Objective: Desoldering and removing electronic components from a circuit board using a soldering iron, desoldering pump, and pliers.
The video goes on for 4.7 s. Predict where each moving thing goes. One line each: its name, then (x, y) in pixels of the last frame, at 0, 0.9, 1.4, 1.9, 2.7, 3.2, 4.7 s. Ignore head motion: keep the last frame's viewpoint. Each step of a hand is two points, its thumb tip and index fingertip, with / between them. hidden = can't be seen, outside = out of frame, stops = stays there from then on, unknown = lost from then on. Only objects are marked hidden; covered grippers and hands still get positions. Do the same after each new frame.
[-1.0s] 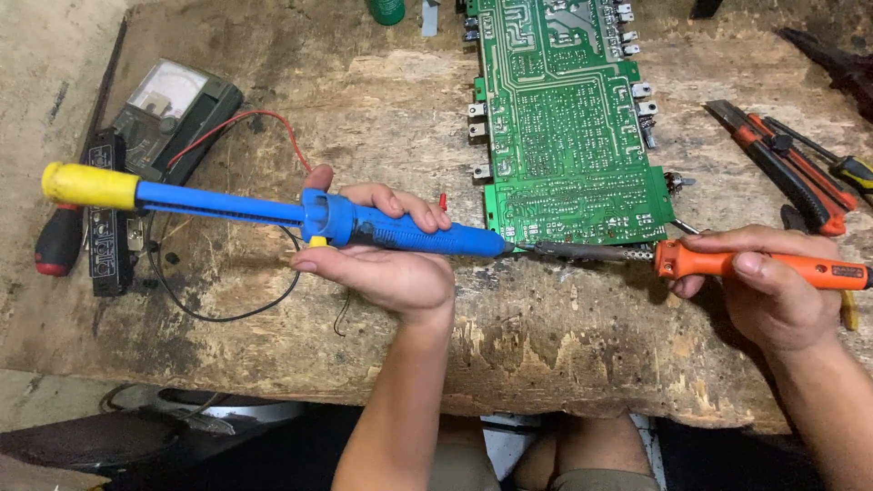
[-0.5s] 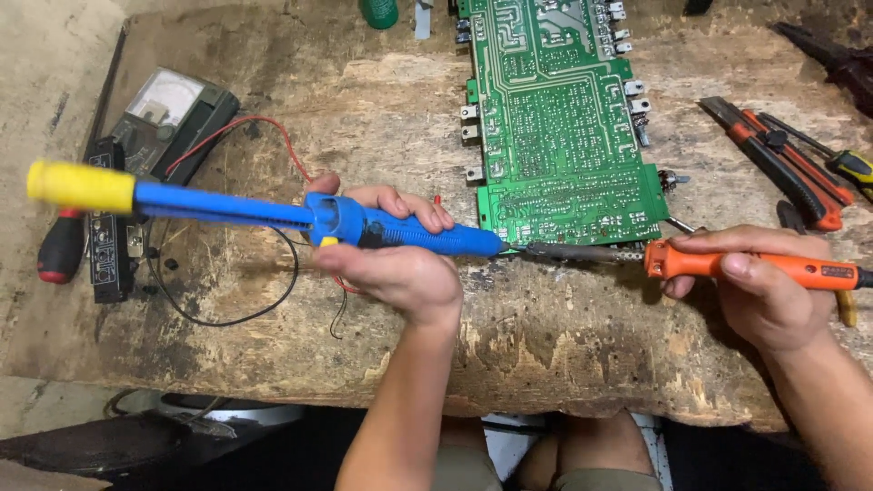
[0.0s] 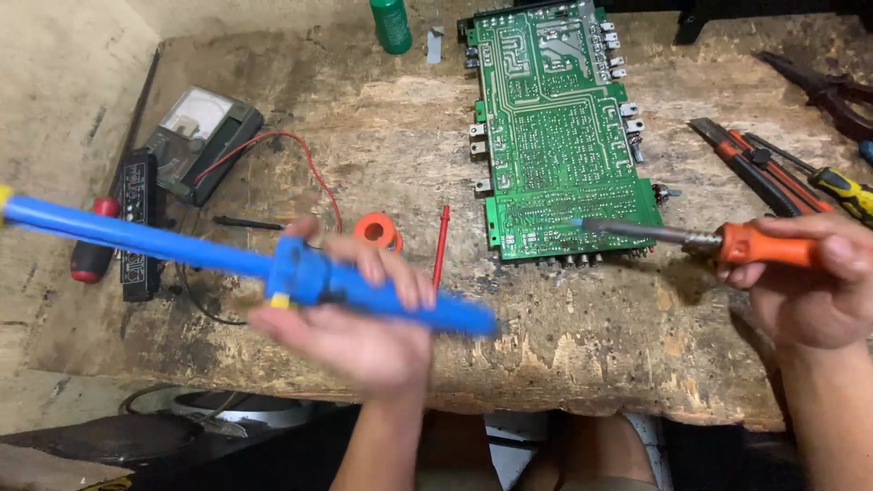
blue and yellow desoldering pump: (259, 267) (533, 337) (342, 125) (336, 137) (345, 135) (330, 130) (371, 200)
orange soldering iron: (743, 244) (711, 231) (704, 241) (696, 248) (694, 248) (700, 252) (697, 225)
left hand: (284, 311)/(328, 232) (517, 413)/(504, 337) (325, 172)/(374, 95) (335, 191)/(380, 112) (358, 195)/(398, 118) (368, 183)/(405, 134) (392, 247)/(357, 225)
right hand: (826, 248)/(766, 228) (769, 252)/(719, 223) (742, 243)/(707, 220) (733, 250)/(701, 226) (730, 249)/(698, 226) (740, 251)/(706, 228) (762, 231)/(716, 209)

